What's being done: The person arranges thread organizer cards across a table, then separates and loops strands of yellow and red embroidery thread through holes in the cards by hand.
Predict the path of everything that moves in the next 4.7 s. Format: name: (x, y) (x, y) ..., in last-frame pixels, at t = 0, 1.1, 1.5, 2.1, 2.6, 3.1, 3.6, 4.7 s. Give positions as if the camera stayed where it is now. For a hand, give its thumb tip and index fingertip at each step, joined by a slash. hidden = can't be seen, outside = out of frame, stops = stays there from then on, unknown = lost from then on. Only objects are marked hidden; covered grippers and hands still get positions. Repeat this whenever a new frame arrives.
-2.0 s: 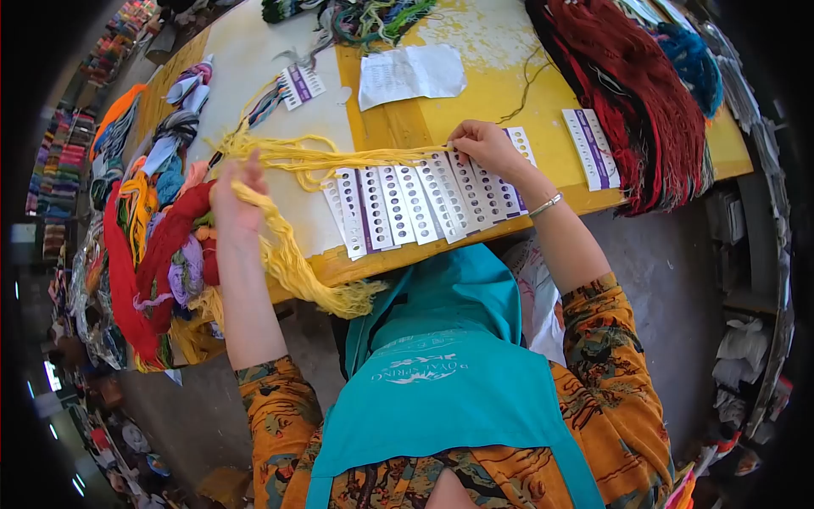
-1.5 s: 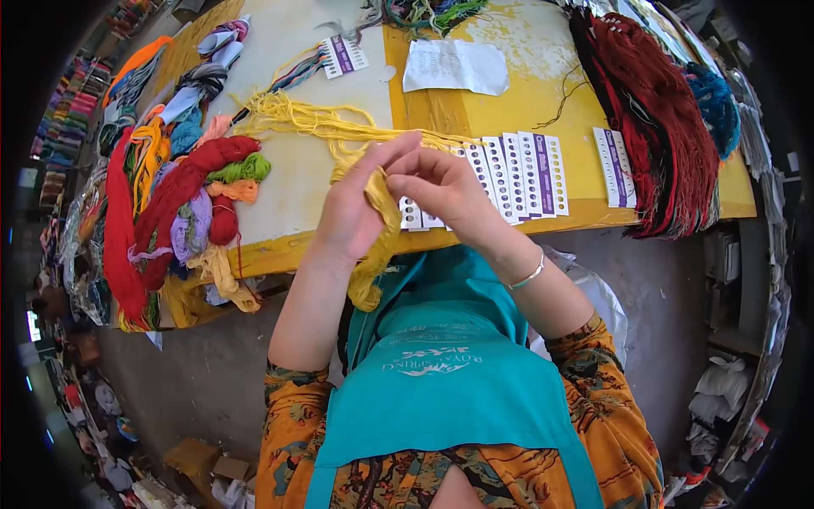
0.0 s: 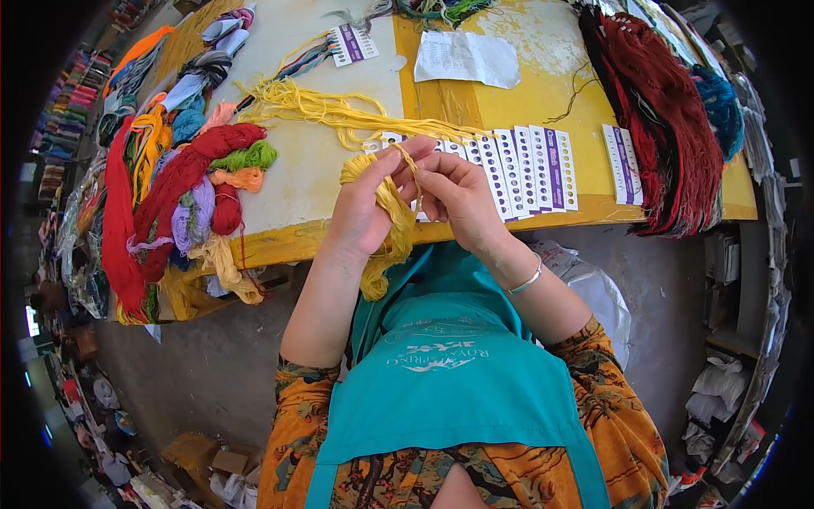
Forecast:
yellow thread skein: (397, 216) (381, 226) (344, 249) (426, 224) (502, 191) (500, 179) (492, 183) (487, 196)
left hand: (388, 149)/(421, 140) (371, 163)/(408, 172) (201, 232)/(200, 249) (415, 156)/(441, 141) (533, 136)/(533, 145) (524, 126)/(521, 131) (524, 134)/(522, 127) (528, 132)/(526, 143)
right hand: (423, 174)/(413, 177) (442, 183)/(447, 186) (655, 206)/(655, 221) (596, 177)/(593, 152) (547, 147)/(545, 147) (537, 132)/(536, 132) (534, 134)/(533, 133) (531, 123)/(527, 125)

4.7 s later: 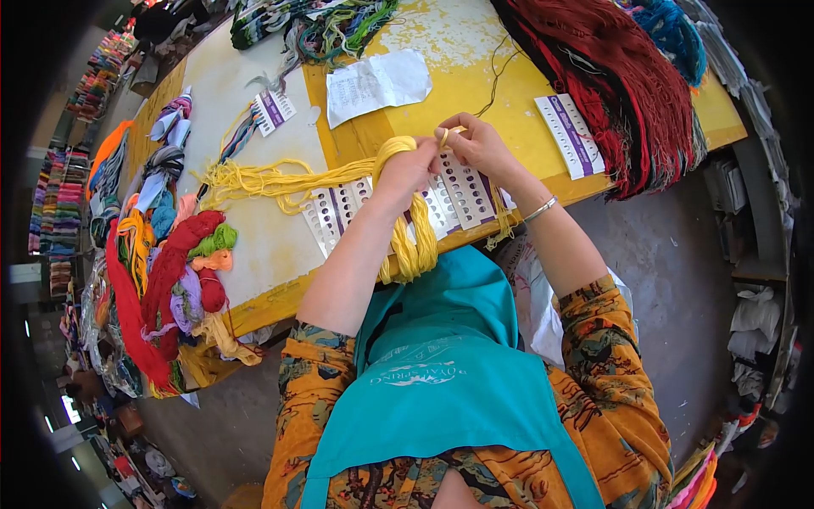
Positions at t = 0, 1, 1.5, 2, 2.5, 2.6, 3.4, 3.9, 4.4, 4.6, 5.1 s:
yellow thread skein: (417, 223) (297, 262) (322, 271) (319, 269) (320, 271) (321, 267) (316, 270) (320, 264) (315, 265) (315, 271) (290, 306)
left hand: (439, 145)/(443, 156) (249, 206)/(287, 184) (289, 222)/(332, 204) (298, 221)/(336, 199) (291, 224)/(322, 202) (290, 226)/(317, 204) (298, 229)/(317, 206) (310, 222)/(327, 205) (323, 224)/(325, 217) (312, 222)/(314, 219) (176, 308)/(176, 316)
right hand: (440, 134)/(443, 134) (423, 153)/(420, 151) (343, 217)/(345, 223) (326, 231)/(328, 232) (336, 218)/(338, 221) (337, 216)/(339, 220) (337, 220)/(334, 224) (323, 224)/(324, 230) (338, 228)/(334, 230) (350, 215)/(347, 219) (617, 182)/(605, 172)

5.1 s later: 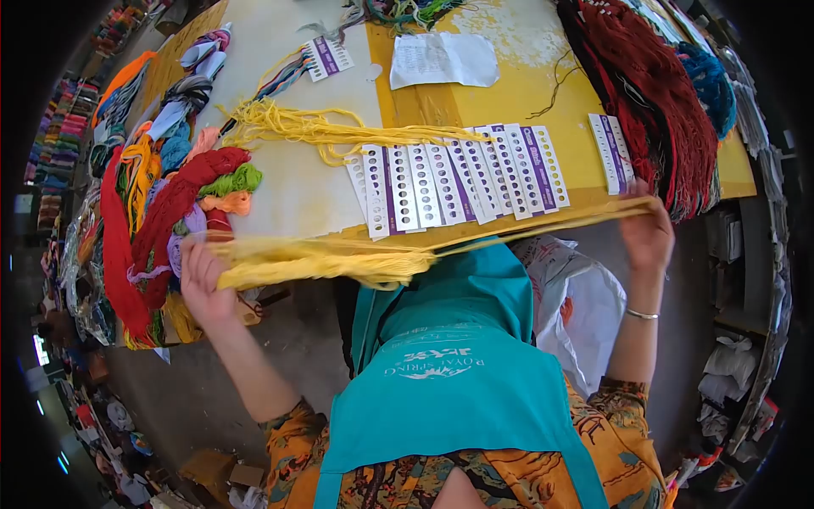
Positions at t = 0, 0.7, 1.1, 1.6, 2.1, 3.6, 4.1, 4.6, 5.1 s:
yellow thread skein: (318, 263) (338, 223) (449, 159) (435, 162) (441, 155) (444, 191) (295, 229) (245, 272) (300, 293)
left hand: (182, 246)/(181, 254) (395, 144)/(425, 134) (534, 134)/(525, 139) (506, 121)/(509, 130) (520, 132)/(515, 120) (426, 102)/(415, 117) (201, 164)/(215, 133) (143, 297)/(138, 254) (289, 371)/(290, 364)
right hand: (657, 205)/(650, 194) (603, 156)/(600, 138) (538, 154)/(532, 128) (525, 129)/(525, 129) (528, 130)/(528, 129) (525, 125)/(520, 134) (518, 121)/(512, 116) (279, 281)/(282, 280) (280, 300)/(278, 296)

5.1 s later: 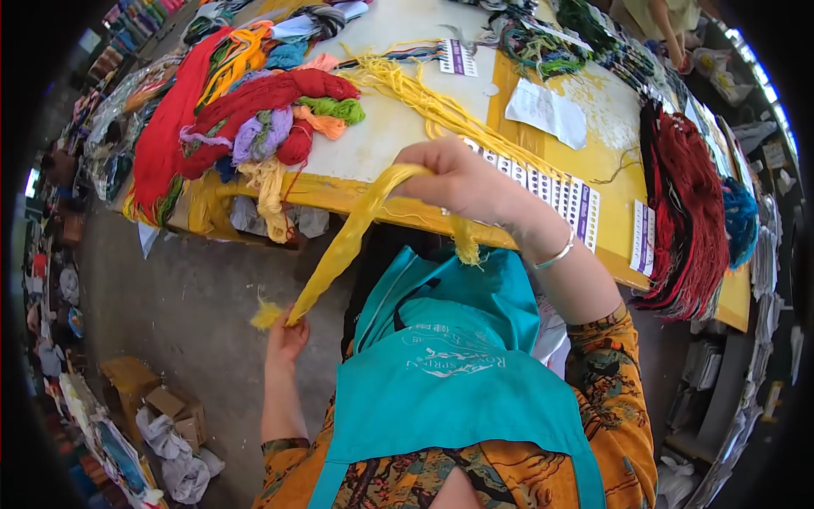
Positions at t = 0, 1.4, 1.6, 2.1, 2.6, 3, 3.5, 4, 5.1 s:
yellow thread skein: (356, 227) (330, 239) (346, 229) (459, 248) (612, 275) (706, 260) (636, 185) (635, 200) (641, 222)
dark red thread skein: (242, 102) (242, 102) (242, 102) (242, 102) (242, 102) (242, 102) (242, 102) (242, 102) (266, 99)
left hand: (282, 308)/(285, 302) (292, 232)/(326, 279) (302, 215)/(329, 249) (467, 249)/(470, 270) (544, 203)/(557, 206) (409, 177)/(413, 173) (247, 155)/(245, 149) (308, 90)/(302, 62) (300, 87)/(297, 68)
right hand: (398, 191)/(390, 191) (335, 248)/(336, 247) (365, 231)/(359, 226) (426, 266)/(431, 223) (620, 286)/(614, 259) (710, 252)/(709, 244) (635, 201)/(645, 195) (632, 207)/(641, 194) (526, 147)/(533, 131)

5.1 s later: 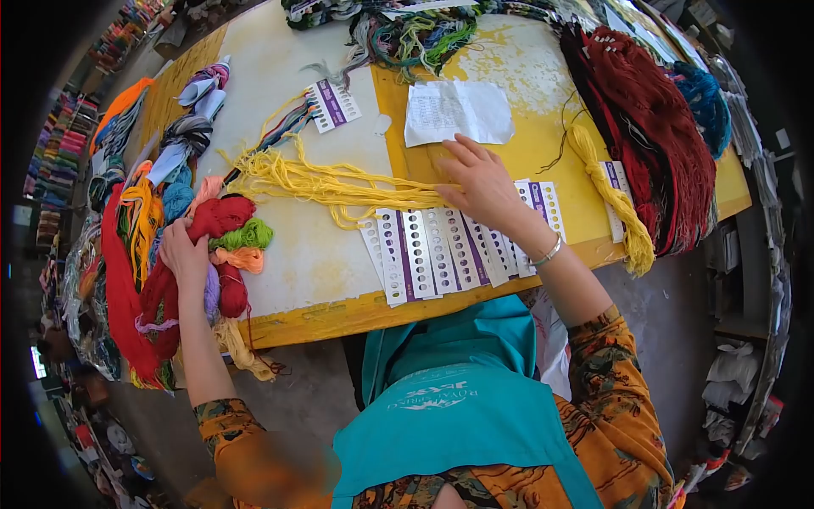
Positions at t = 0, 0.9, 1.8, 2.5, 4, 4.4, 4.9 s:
dark red thread skein: (184, 248) (145, 450) (317, 365) (284, 381) (244, 458) (283, 386) (309, 360)
left hand: (200, 238)/(186, 222) (149, 458)/(137, 473) (302, 374)/(284, 350) (263, 392)/(258, 377) (210, 476)/(186, 427) (249, 377)/(257, 349) (288, 350)/(307, 318)
right hand: (444, 188)/(445, 161) (397, 324)/(384, 302) (332, 379)/(310, 340) (291, 372)/(279, 362) (257, 417)/(242, 407) (300, 399)/(295, 396) (324, 359)/(323, 353)

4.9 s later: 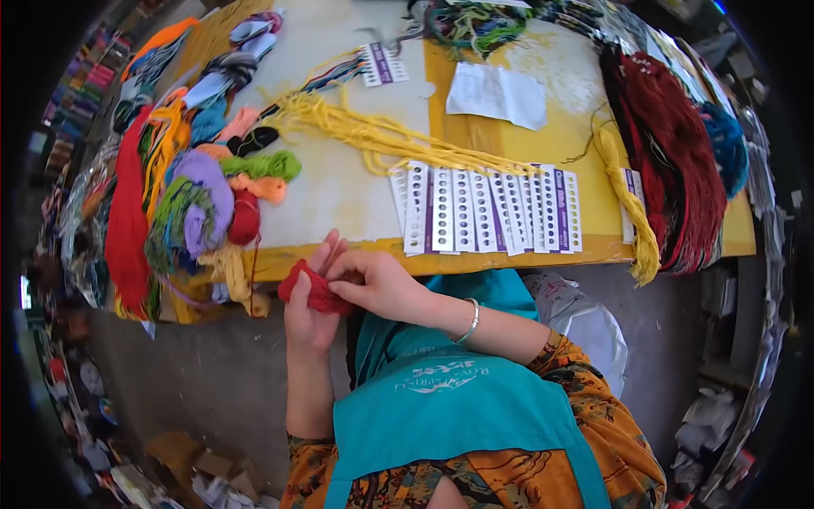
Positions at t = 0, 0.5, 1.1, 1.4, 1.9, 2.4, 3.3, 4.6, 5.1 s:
dark red thread skein: (315, 290) (339, 263) (329, 252) (328, 257) (328, 258) (329, 259) (327, 261) (303, 318) (330, 238)
left hand: (298, 271)/(326, 242) (341, 236)/(361, 223) (349, 243)/(349, 228) (349, 246)/(348, 227) (355, 250)/(352, 231) (356, 252)/(353, 233) (354, 259)/(359, 245) (274, 302)/(293, 241) (364, 197)/(364, 203)
right hand: (334, 287)/(334, 282) (362, 254)/(360, 256) (368, 241)/(367, 243) (369, 243)/(368, 246) (371, 243)/(371, 248) (376, 244)/(375, 249) (378, 253)/(378, 250) (527, 227)/(528, 200) (382, 207)/(375, 195)

